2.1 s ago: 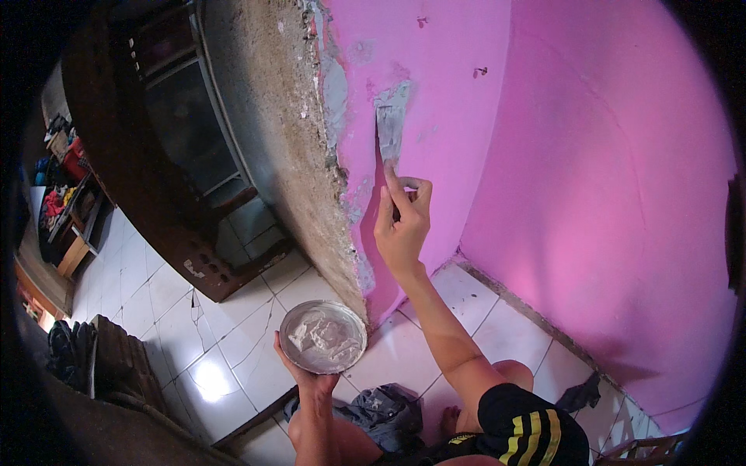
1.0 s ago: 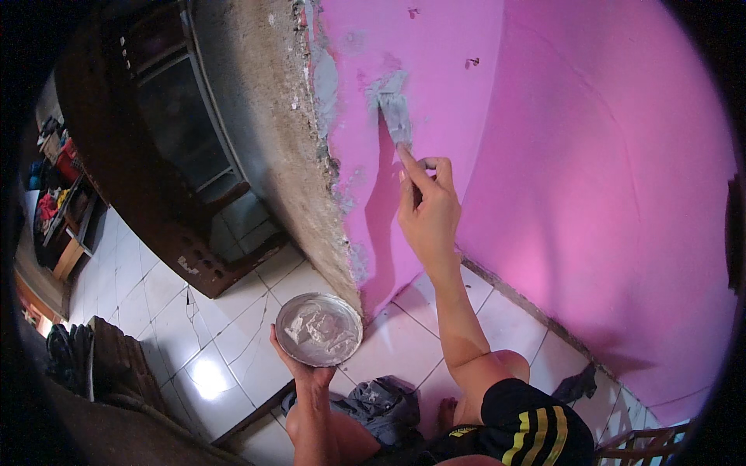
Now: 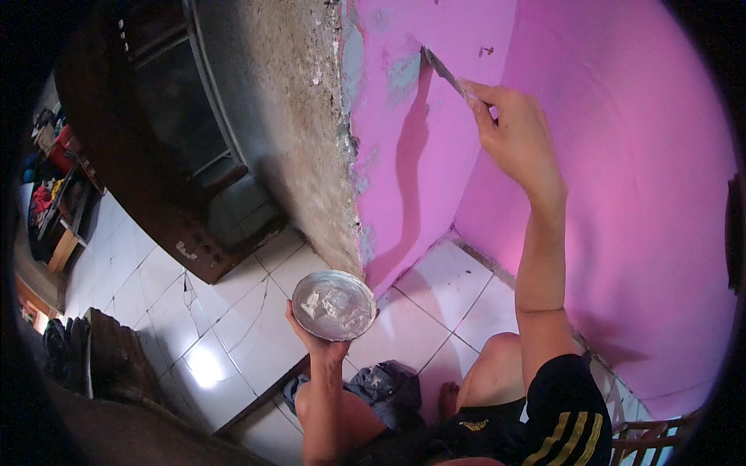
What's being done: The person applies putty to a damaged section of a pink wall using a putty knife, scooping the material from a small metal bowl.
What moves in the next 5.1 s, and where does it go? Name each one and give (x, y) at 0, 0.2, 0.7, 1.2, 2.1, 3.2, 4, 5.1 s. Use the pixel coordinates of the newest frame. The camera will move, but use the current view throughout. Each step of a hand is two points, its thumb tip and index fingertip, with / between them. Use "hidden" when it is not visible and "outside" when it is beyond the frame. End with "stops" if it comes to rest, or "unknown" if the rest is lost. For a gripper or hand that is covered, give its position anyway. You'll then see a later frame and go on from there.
putty knife with dark handle: (464, 93) (454, 94) (412, 130) (471, 93) (447, 166) (413, 118) (445, 120) (436, 115)
right hand: (476, 103)/(464, 85) (466, 107)/(457, 84) (430, 162)/(424, 132) (479, 106)/(471, 86) (452, 183)/(451, 150) (411, 138)/(416, 114) (452, 152)/(449, 122) (448, 145)/(437, 111)

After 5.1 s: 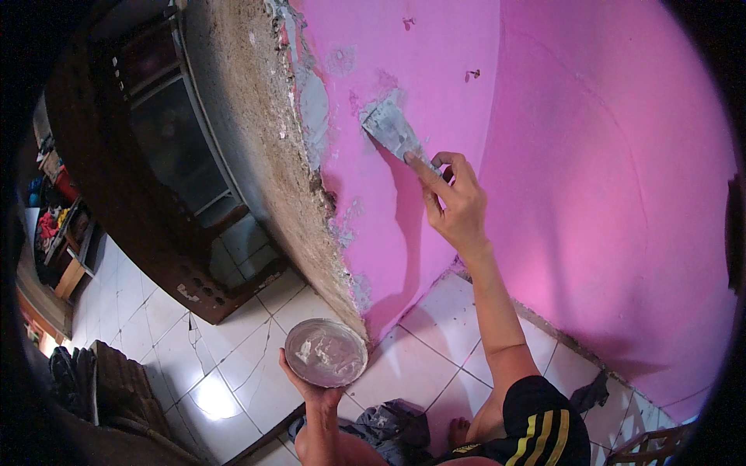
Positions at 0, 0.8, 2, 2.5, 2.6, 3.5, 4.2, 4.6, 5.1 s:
putty knife with dark handle: (411, 158) (407, 161) (447, 167) (428, 147) (429, 152) (445, 145) (399, 186) (454, 171) (432, 168)
right hand: (428, 187)/(410, 156) (417, 186)/(403, 157) (455, 198)/(440, 170) (442, 172)/(426, 149) (442, 176)/(428, 154) (458, 153)/(444, 131) (406, 213)/(405, 176) (455, 188)/(445, 156) (438, 180)/(425, 148)

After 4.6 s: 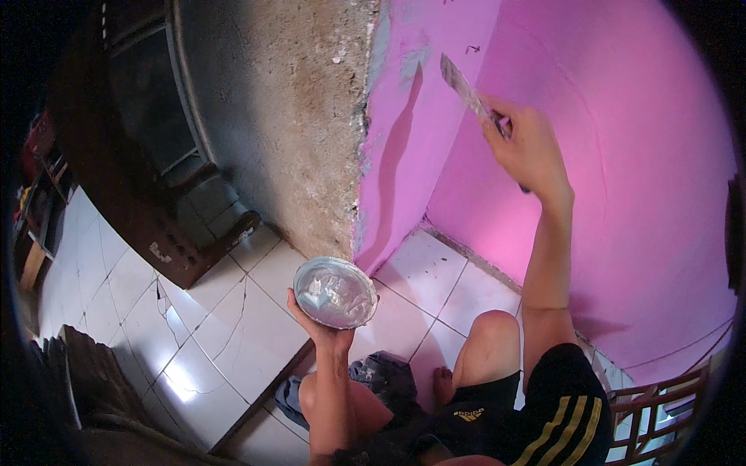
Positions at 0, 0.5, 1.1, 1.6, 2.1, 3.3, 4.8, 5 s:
putty knife with dark handle: (481, 112) (460, 108) (469, 82) (444, 89) (419, 145) (379, 303) (337, 254) (334, 262)
small metal bowl of putty: (335, 294) (335, 293) (332, 294) (333, 293) (329, 294) (294, 306) (270, 268) (270, 270)
left hand: (286, 292)/(320, 269) (287, 290)/(322, 270) (286, 292)/(319, 273) (287, 292)/(320, 273) (283, 293)/(315, 273) (258, 317)/(286, 285) (228, 287)/(249, 249) (228, 289)/(249, 253)
right hand: (484, 125)/(473, 100) (466, 118)/(455, 91) (475, 98)/(465, 71) (452, 116)/(444, 85) (434, 182)/(421, 143) (391, 306)/(368, 290) (357, 267)/(338, 258) (356, 276)/(334, 263)

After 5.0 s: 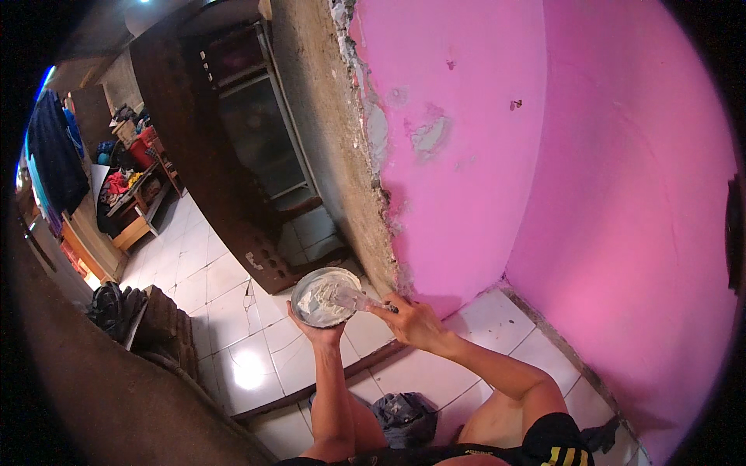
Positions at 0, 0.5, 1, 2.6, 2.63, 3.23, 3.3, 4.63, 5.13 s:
putty knife with dark handle: (371, 304) (378, 316) (399, 314) (423, 279) (424, 280) (425, 282) (425, 281) (412, 306) (406, 315)
small metal bowl of putty: (326, 297) (321, 304) (330, 300) (347, 311) stops
left hand: (287, 302)/(314, 280) (283, 304)/(306, 284) (287, 301)/(313, 282) (301, 297)/(329, 285) (301, 296)/(330, 285) (301, 294)/(336, 285) (300, 294)/(335, 284) (305, 290)/(340, 284) (310, 292)/(344, 287)
right hand: (389, 320)/(368, 305) (397, 327)/(373, 316) (427, 325)/(400, 316) (439, 282)/(421, 274) (439, 283)/(421, 276) (435, 285)/(420, 275) (435, 283)/(419, 273) (424, 307)/(402, 299) (415, 319)/(396, 309)

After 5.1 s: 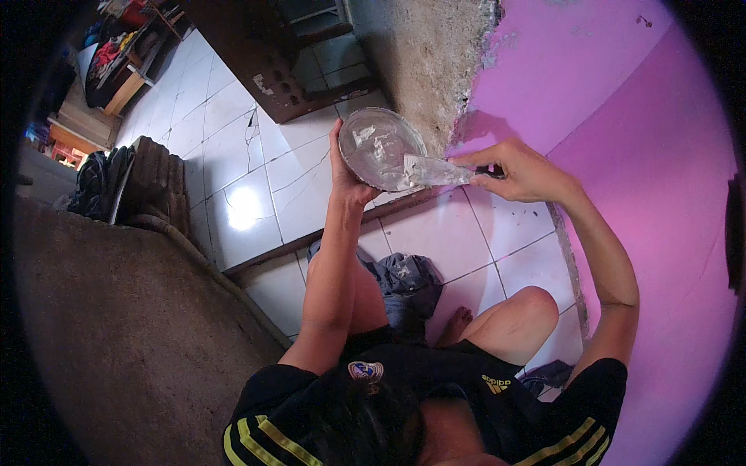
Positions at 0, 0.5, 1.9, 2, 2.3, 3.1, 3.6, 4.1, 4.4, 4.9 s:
putty knife with dark handle: (466, 175) (449, 179) (436, 181) (430, 179) (422, 166) (403, 185) (402, 187) (418, 173) (418, 173) (408, 173)
small metal bowl of putty: (382, 149) (392, 150) (375, 152) (370, 153) (342, 147) (313, 142) (316, 140) (318, 139) (319, 139) (326, 137)
left hand: (338, 120)/(383, 119) (347, 120)/(389, 119) (337, 127)/(380, 126) (331, 132)/(375, 128) (295, 150)/(336, 123) (261, 160)/(297, 122) (266, 156)/(299, 120) (266, 152)/(302, 117) (267, 151)/(304, 117) (276, 146)/(314, 113)
right hand: (476, 183)/(454, 163) (463, 190)/(441, 169) (442, 184)/(426, 167) (437, 180)/(422, 164) (424, 168)/(414, 147) (408, 189)/(396, 169) (406, 192)/(395, 170) (420, 186)/(410, 159) (422, 185)/(412, 159) (415, 184)/(400, 154)

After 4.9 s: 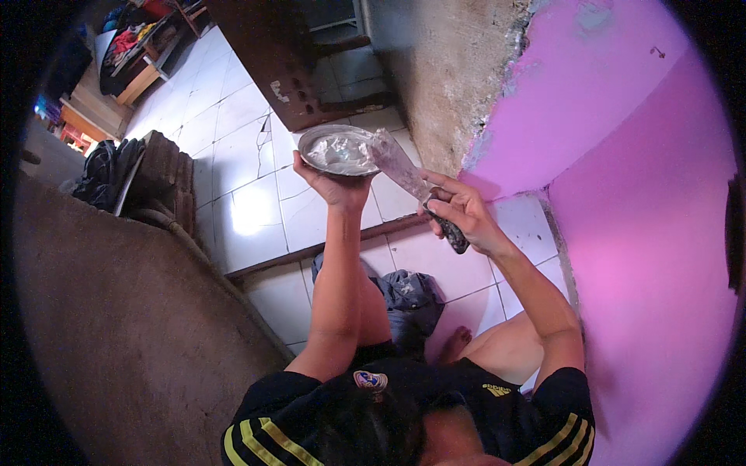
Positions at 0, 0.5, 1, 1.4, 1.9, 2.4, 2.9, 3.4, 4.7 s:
putty knife with dark handle: (422, 193) (426, 216) (596, 129) (533, 100) (489, 92) (480, 70) (481, 66) (472, 58) (566, 158)
small metal bowl of putty: (342, 150) (346, 149) (349, 150) (355, 154) (353, 151) (327, 150) (330, 149) (315, 151) (371, 152)
left hand: (291, 155)/(331, 126) (291, 154)/(328, 126) (300, 152)/(343, 124) (300, 151)/(351, 124) (298, 154)/(344, 124) (284, 161)/(321, 128) (288, 156)/(325, 126) (284, 160)/(319, 129) (317, 147)/(363, 126)
right hand: (428, 205)/(415, 173) (435, 222)/(418, 203) (599, 162)/(600, 107) (513, 123)/(550, 84) (443, 117)/(485, 93) (444, 71)/(500, 69) (451, 66)/(503, 67) (430, 58)/(492, 61) (583, 151)/(554, 131)

